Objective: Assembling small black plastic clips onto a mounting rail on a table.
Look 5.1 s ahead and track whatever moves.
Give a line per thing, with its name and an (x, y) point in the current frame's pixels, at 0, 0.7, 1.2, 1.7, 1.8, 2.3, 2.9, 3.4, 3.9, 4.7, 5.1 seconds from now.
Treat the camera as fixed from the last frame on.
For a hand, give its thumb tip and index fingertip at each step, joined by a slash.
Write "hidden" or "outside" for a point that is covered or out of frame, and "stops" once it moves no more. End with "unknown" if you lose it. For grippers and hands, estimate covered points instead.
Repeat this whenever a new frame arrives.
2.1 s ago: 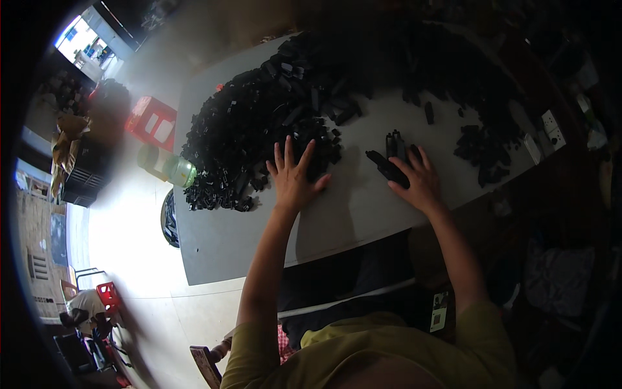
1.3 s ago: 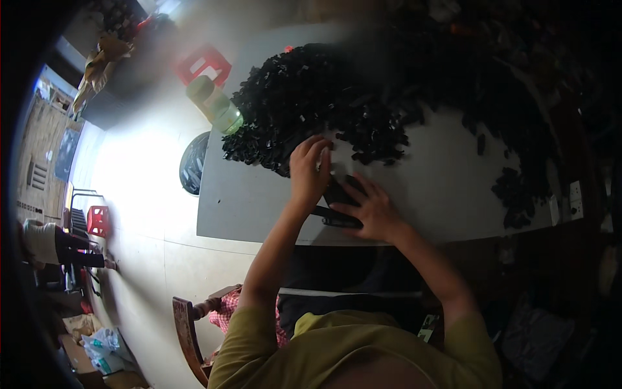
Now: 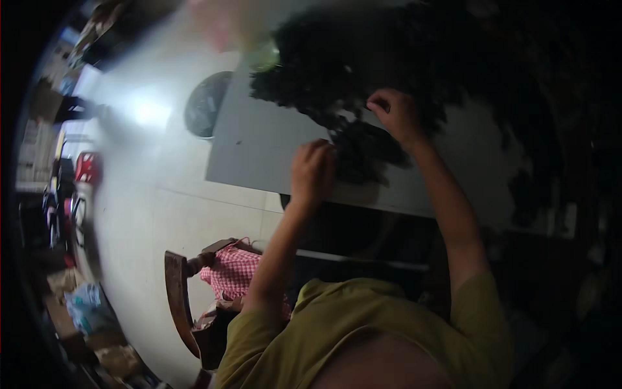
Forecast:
long black plastic housing: hidden (358, 182) (363, 191) (361, 191) (361, 191) (358, 177) (374, 183) stops
long black plastic housing: hidden hidden hidden hidden hidden hidden (355, 136) (361, 139) (361, 155) (368, 163) (374, 163)
small black plastic clip: (370, 105) (382, 182) (374, 187) hidden hidden hidden hidden hidden hidden hidden hidden
small black plastic clip: hidden hidden hidden hidden hidden hidden (440, 137) (429, 151) (427, 152) (374, 163) hidden
left hand: (330, 154)/(331, 146) (347, 189)/(353, 176) (354, 198)/(357, 186) (355, 199)/(359, 186) (355, 199)/(359, 186) (350, 183)/(357, 172) (363, 186)/(369, 176) (353, 143)/(354, 129) (364, 158)/(361, 152) (361, 170)/(366, 156) (365, 174)/(371, 162)
right hand: (370, 108)/(373, 104) (385, 181)/(386, 179) (378, 185)/(380, 181) (374, 189)/(377, 186) (372, 189)/(378, 186) (365, 172)/(368, 172) (436, 136)/(437, 133) (427, 154)/(431, 145) (423, 157)/(428, 149) (378, 167)/(378, 160) (381, 169)/(382, 165)

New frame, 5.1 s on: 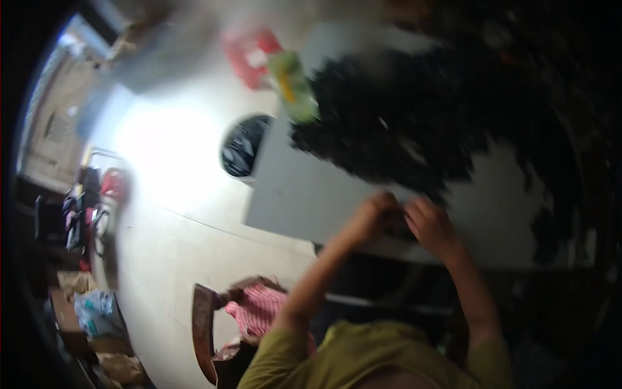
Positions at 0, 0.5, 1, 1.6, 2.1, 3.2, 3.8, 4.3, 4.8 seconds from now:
long black plastic housing: (400, 211) (401, 205) (401, 212) (406, 230) stops
long black plastic housing: hidden hidden hidden hidden (406, 183) (405, 206) (409, 206) (405, 214) (412, 223)
small black plastic clip: hidden hidden hidden (460, 177) (458, 187) (412, 203) hidden hidden hidden
left hand: (392, 221)/(397, 209) (397, 215)/(400, 204) (396, 225)/(404, 213) (393, 213)/(393, 211) (399, 185)/(401, 177) (396, 208)/(399, 195) (402, 209)/(403, 199) (394, 211)/(397, 200) (397, 206)/(401, 197)
right hand: (407, 216)/(408, 212) (407, 209)/(410, 205) (410, 214)/(410, 213) (457, 178)/(460, 176) (460, 189)/(463, 184) (416, 200)/(416, 199) (419, 200)/(422, 198) (426, 183)/(430, 192) (423, 199)/(428, 195)

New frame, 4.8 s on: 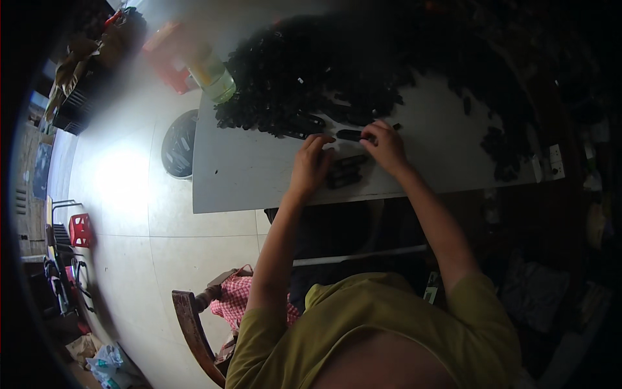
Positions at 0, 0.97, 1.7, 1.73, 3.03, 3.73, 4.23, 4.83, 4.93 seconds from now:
long black plastic housing: (353, 135) (344, 146) (341, 147) (341, 148) (346, 159) stops
small black plastic clip: hidden (389, 107) (344, 144) (344, 145) hidden hidden hidden hidden hidden
left hand: (333, 153)/(335, 143) (336, 151)/(336, 142) (335, 153)/(336, 141) (335, 153)/(336, 141) (337, 152)/(340, 136) (339, 153)/(340, 142) (340, 152)/(339, 143) (349, 150)/(349, 142) unknown
right hand: (360, 141)/(365, 137) (387, 106)/(387, 102) (348, 144)/(349, 143) (347, 145)/(349, 143) (351, 144)/(352, 142) (345, 100)/(346, 96) (352, 146)/(351, 140) (362, 143)/(360, 141) (364, 145)/(362, 142)

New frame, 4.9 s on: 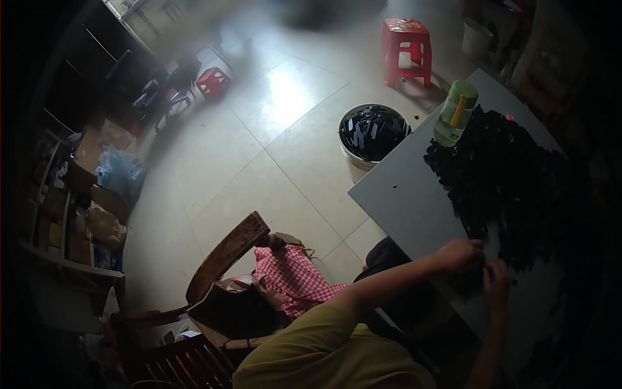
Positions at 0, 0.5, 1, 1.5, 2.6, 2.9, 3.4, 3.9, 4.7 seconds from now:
long black plastic housing: hidden hidden (474, 251) (476, 265) stops
long black plastic housing: hidden hidden hidden (462, 222) (470, 233) (481, 245) (482, 249) (481, 258) (480, 263)
long black plastic housing: hidden hidden hidden hidden hidden hidden hidden (479, 221) (480, 248)
small black plastic clip: hidden hidden hidden (497, 216) (486, 273) (488, 268) (486, 249) hidden hidden
right hand: (486, 270)/(487, 267) (484, 266)/(489, 265) (473, 256)/(477, 255) (495, 219)/(498, 219) (488, 274)/(490, 275) (489, 269)/(491, 269) (486, 253)/(487, 252) (482, 252)/(483, 255) (505, 209)/(504, 199)

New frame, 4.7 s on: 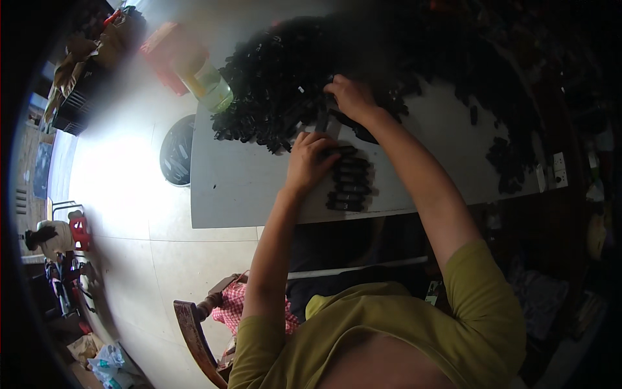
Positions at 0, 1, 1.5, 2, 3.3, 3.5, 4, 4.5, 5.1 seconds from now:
small black plastic clip: (328, 93) (328, 141) (329, 140) (329, 145) (346, 177) (350, 189) (378, 169) (348, 147) (346, 150)
small black plastic clip: hidden hidden hidden hidden hidden hidden (294, 149) (253, 156) (253, 156)
left hand: (334, 155)/(333, 143) (332, 149)/(328, 135) (329, 148)/(323, 139) (327, 154)/(322, 152) (338, 181)/(340, 172) (341, 193)/(344, 180) (287, 160)/(292, 144) (326, 158)/(331, 145) (328, 157)/(333, 146)
right hand: (336, 95)/(328, 89) (330, 143)/(332, 136) (331, 141)/(331, 135) (332, 143)/(332, 139) (350, 182)/(354, 178) (349, 195)/(354, 190) (379, 168)/(382, 170) (352, 149)/(352, 143) (353, 151)/(350, 149)

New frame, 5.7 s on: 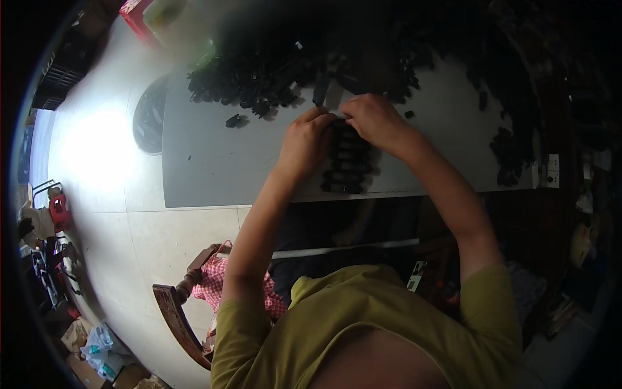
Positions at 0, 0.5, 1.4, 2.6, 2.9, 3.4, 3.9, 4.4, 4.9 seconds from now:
long black plastic housing: (321, 90) (322, 83) (331, 84) (341, 107) (339, 109) (347, 116) stops
long black plastic housing: hidden hidden hidden hidden hidden (352, 84) (344, 93) (346, 99) (343, 102)
small black plastic clip: hidden hidden (370, 96) (351, 103) hidden hidden hidden hidden hidden
small black plastic clip: hidden hidden hidden hidden hidden hidden hidden (402, 101) (349, 98)
left hand: (328, 128)/(335, 114) (313, 98)/(328, 85) (341, 91)/(336, 72) (340, 115)/(346, 102) (341, 118)/(345, 105) (339, 109)/(342, 102) (332, 96)/(335, 80) (326, 94)/(327, 86) (327, 92)/(329, 87)
right hand: (346, 119)/(350, 117) (335, 60)/(344, 59) (370, 97)/(374, 94) (354, 108)/(353, 100) (349, 107)/(349, 106) (357, 82)/(359, 86) (350, 96)/(353, 87) (398, 104)/(399, 98) (361, 105)/(349, 96)

